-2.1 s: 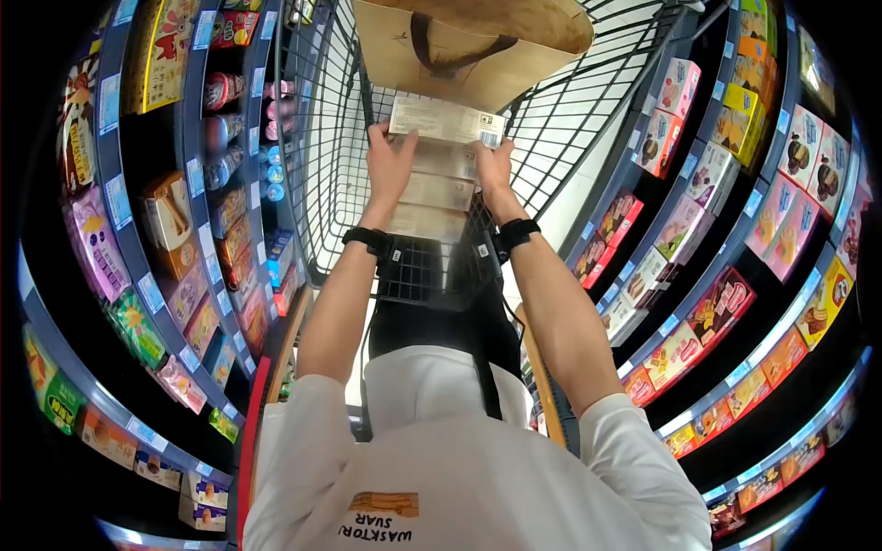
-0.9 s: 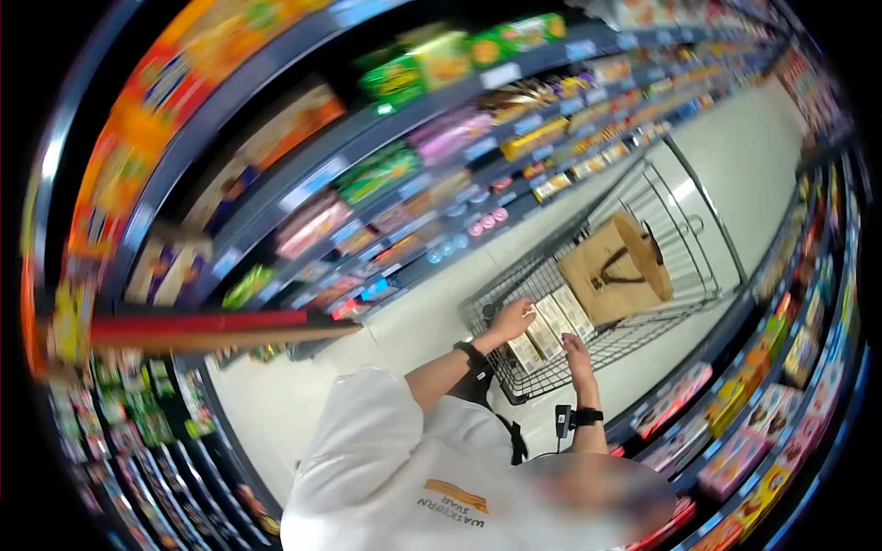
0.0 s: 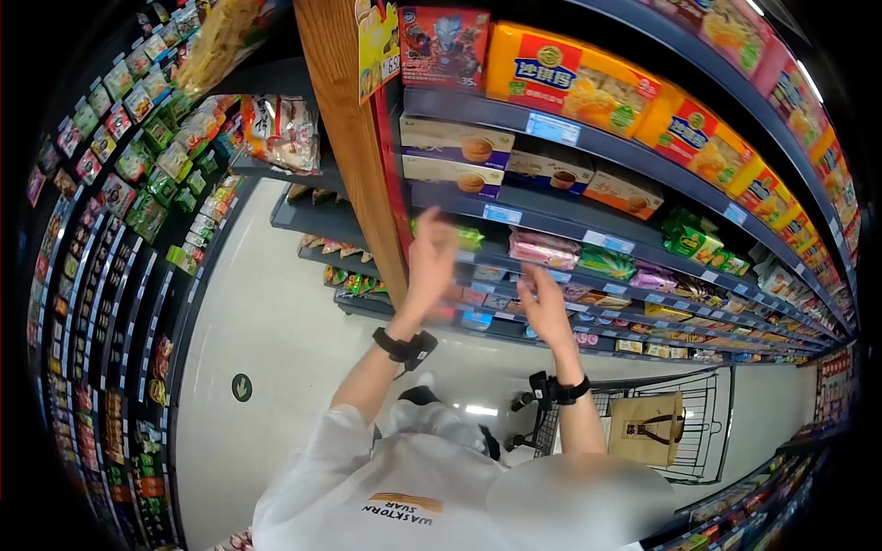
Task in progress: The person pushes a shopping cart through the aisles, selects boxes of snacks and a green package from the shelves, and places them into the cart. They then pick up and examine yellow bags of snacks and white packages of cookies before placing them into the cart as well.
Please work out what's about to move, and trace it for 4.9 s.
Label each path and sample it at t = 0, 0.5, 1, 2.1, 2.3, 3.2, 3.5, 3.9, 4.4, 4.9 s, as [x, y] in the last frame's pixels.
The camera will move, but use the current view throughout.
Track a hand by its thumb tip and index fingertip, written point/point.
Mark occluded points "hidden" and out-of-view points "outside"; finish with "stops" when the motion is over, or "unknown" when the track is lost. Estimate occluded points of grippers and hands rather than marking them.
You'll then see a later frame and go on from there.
cream and purple snack box: [456, 141] [465, 152] [465, 161] [650, 470] [641, 496] [604, 448] [609, 421] [603, 406] stops
left hand: [456, 237]/[439, 211] [430, 176]/[416, 154] [431, 172]/[423, 156] [640, 444]/[649, 426] [646, 471]/[642, 465] [598, 428]/[587, 423] [599, 407]/[587, 405] [599, 398]/[591, 400] [593, 406]/[589, 397] [590, 411]/[587, 401]
right hand: [522, 285]/[526, 267] [497, 159]/[521, 137] [498, 155]/[512, 142] [630, 508]/[657, 515] [630, 539]/[650, 537] [632, 464]/[636, 458] [635, 429]/[638, 423] [620, 410]/[623, 407] [613, 406]/[616, 403] [605, 412]/[610, 403]

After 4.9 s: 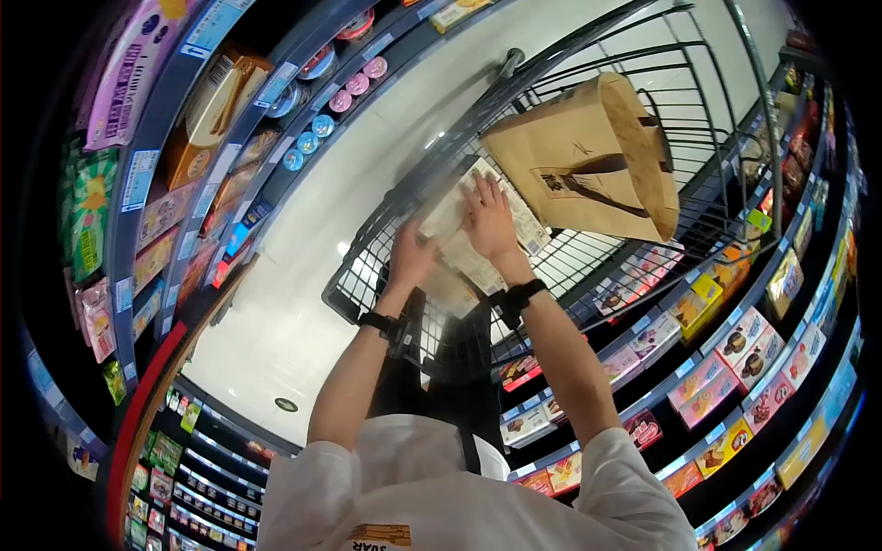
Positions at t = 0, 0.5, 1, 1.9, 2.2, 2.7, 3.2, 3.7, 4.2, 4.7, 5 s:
cream and purple snack box: [452, 204] [458, 202] [458, 202] [477, 201] [476, 201] [466, 210] stops
left hand: [435, 238]/[421, 216] [414, 246]/[390, 239] [430, 257]/[426, 249] [446, 215]/[462, 190] [442, 216]/[452, 193] [433, 341]/[437, 329] [315, 488]/[310, 475] [149, 511]/[137, 505] unknown
right hand: [466, 213]/[465, 186] [489, 279]/[492, 256] [483, 282]/[487, 262] [489, 302]/[494, 286] [495, 310]/[502, 292] [513, 397]/[517, 376] [357, 539]/[336, 530] [153, 518]/[138, 509] unknown

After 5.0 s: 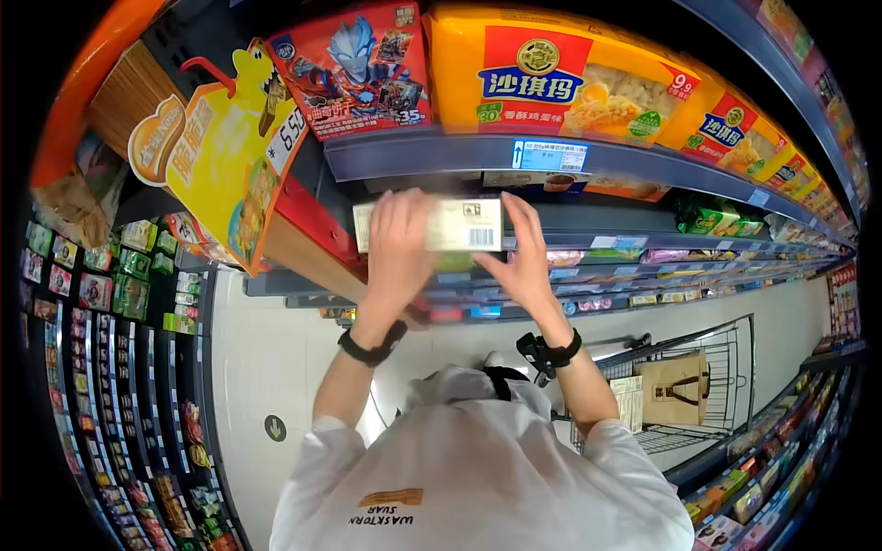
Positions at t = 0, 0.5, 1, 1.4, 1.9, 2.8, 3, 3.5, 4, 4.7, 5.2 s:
wire shopping cart: [673, 393] [673, 393] [673, 393] [673, 393] [673, 393] [673, 393] [673, 393] [673, 393] [677, 398] [687, 404] [683, 403]
cream and purple snack box: [429, 225] [563, 338] [682, 434] [669, 449] [641, 418] [635, 372] stops
left hand: [447, 241]/[436, 200] [534, 356]/[552, 308] [656, 441]/[674, 420] [653, 466]/[665, 446] [626, 426]/[635, 407] [627, 386]/[616, 368] [625, 387]/[612, 374] [609, 445]/[603, 442] [593, 448]/[586, 440] [617, 449]/[615, 446] [602, 464]/[600, 445]
right hand: [479, 254]/[503, 198] [567, 369]/[605, 331] [678, 464]/[700, 450] [681, 459]/[687, 447] [653, 424]/[655, 420] [646, 377]/[649, 370] [639, 379]/[645, 372] [646, 433]/[647, 426] [648, 455]/[647, 448] [653, 456]/[656, 449] [649, 463]/[661, 444]

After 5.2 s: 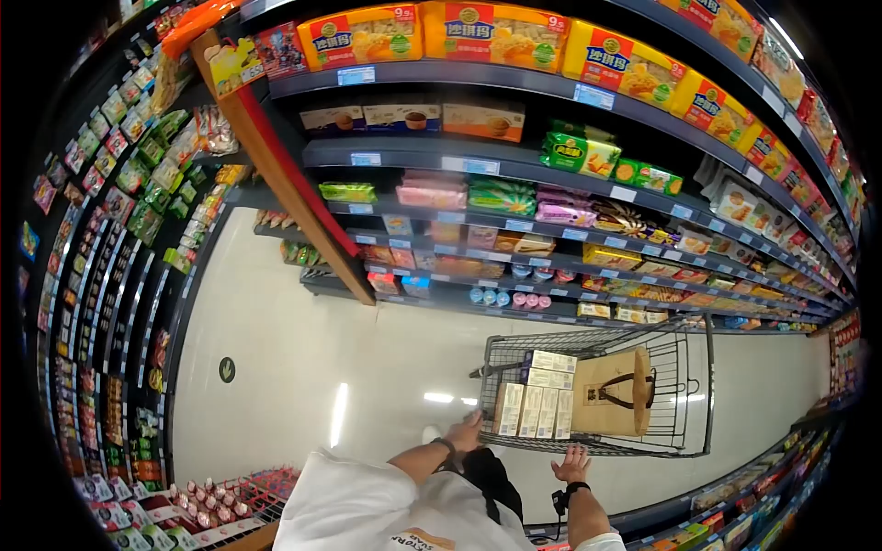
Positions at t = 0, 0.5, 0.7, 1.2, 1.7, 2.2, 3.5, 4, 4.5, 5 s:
wire shopping cart: [595, 390] [615, 390] [629, 384] [652, 380] [661, 375] [673, 374] [669, 367] stops
green and yellow snack package: [579, 152] [579, 152] [579, 152] [579, 152] [579, 152] [579, 152] [579, 156] [584, 157] [617, 289] [570, 411]
left hand: [482, 439]/[485, 416] [505, 443]/[506, 417] [519, 438]/[521, 416] [548, 431]/[555, 411] [566, 420]/[575, 407] [590, 408]/[590, 402] [560, 156]/[550, 139] [561, 152]/[550, 136] [609, 273]/[605, 244] [591, 401]/[603, 386]
right hand: [549, 462]/[571, 444] [565, 468]/[595, 439] [581, 465]/[608, 434] [611, 452]/[630, 429] [616, 442]/[632, 425] [624, 439]/[637, 422] [606, 165]/[621, 152] [606, 163]/[624, 151] [650, 299]/[665, 291] [598, 440]/[608, 436]

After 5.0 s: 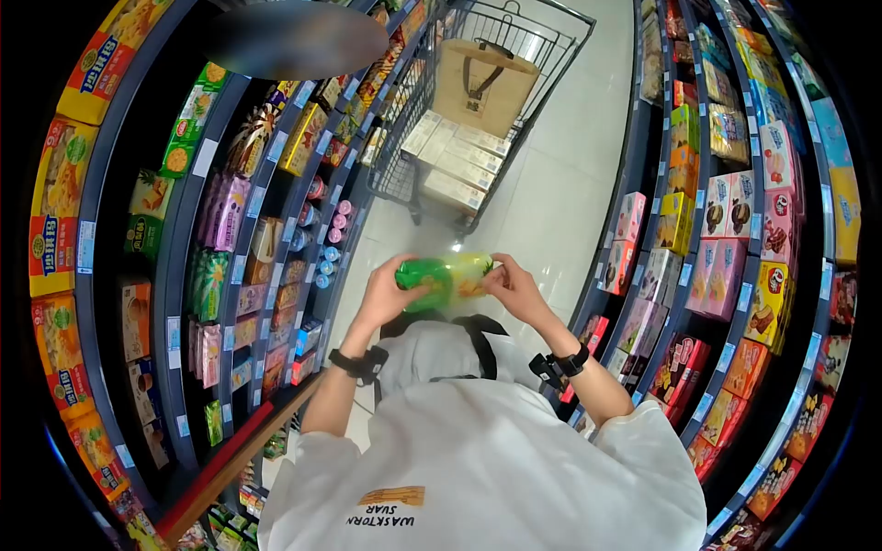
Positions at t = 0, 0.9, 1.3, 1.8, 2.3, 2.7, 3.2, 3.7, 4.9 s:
wire shopping cart: [471, 117] [471, 117] [471, 117] [471, 117] [466, 82] [476, 74] [513, 57] [525, 28] [523, 13]
green and yellow snack package: [445, 278] [447, 214] [451, 221] [459, 202] stops
left hand: [427, 286]/[416, 260] [430, 186]/[435, 176] [428, 193]/[440, 187] [437, 215]/[435, 209] [407, 197]/[399, 193] [426, 187]/[411, 186] [456, 151]/[451, 156] [480, 131]/[473, 120] [498, 116]/[487, 111]
right hand: [486, 281]/[491, 259] [457, 202]/[462, 208] [453, 213]/[451, 220] [465, 215]/[468, 214] [479, 227]/[474, 222] [486, 224]/[483, 207] [512, 206]/[506, 190] [539, 172]/[531, 156] [565, 139]/[551, 131]

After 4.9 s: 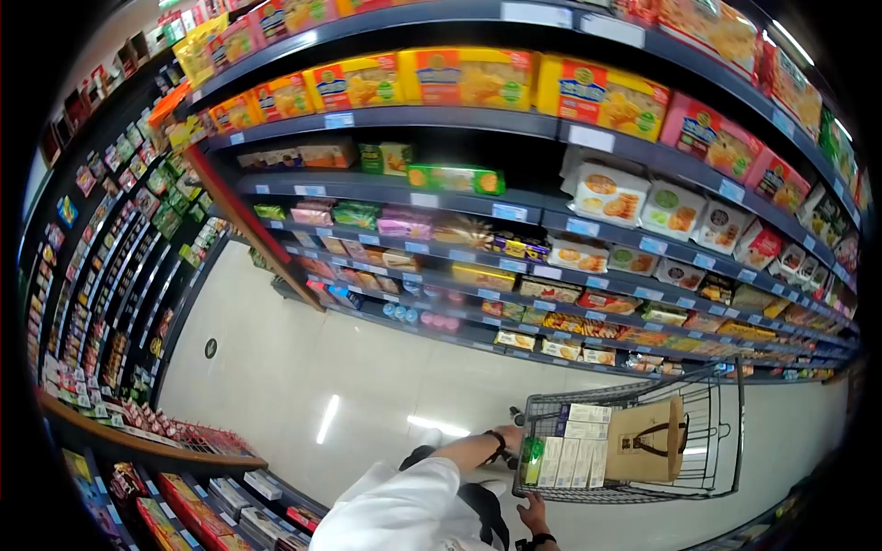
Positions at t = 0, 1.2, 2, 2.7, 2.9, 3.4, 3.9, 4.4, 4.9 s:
wire shopping cart: [627, 441] [557, 381] stops
orange-yellow sachima snack bag: [356, 83] [356, 83] [356, 83] [323, 100] [322, 101] [324, 98] [322, 99] [313, 114] [274, 154]
left hand: [520, 443]/[528, 432] [324, 236]/[331, 227] [268, 165]/[273, 157] [265, 174]/[269, 165] [261, 165]/[264, 156] [246, 133]/[243, 118] [255, 132]/[250, 115] [255, 131]/[251, 116] [234, 143]/[228, 130]
right hand: [515, 507]/[524, 493] [361, 247]/[365, 242] [271, 124]/[266, 112] [268, 103]/[261, 79] [268, 105]/[260, 81] [262, 102]/[262, 78] [262, 104]/[259, 78] [260, 106]/[251, 92] [233, 127]/[228, 121]

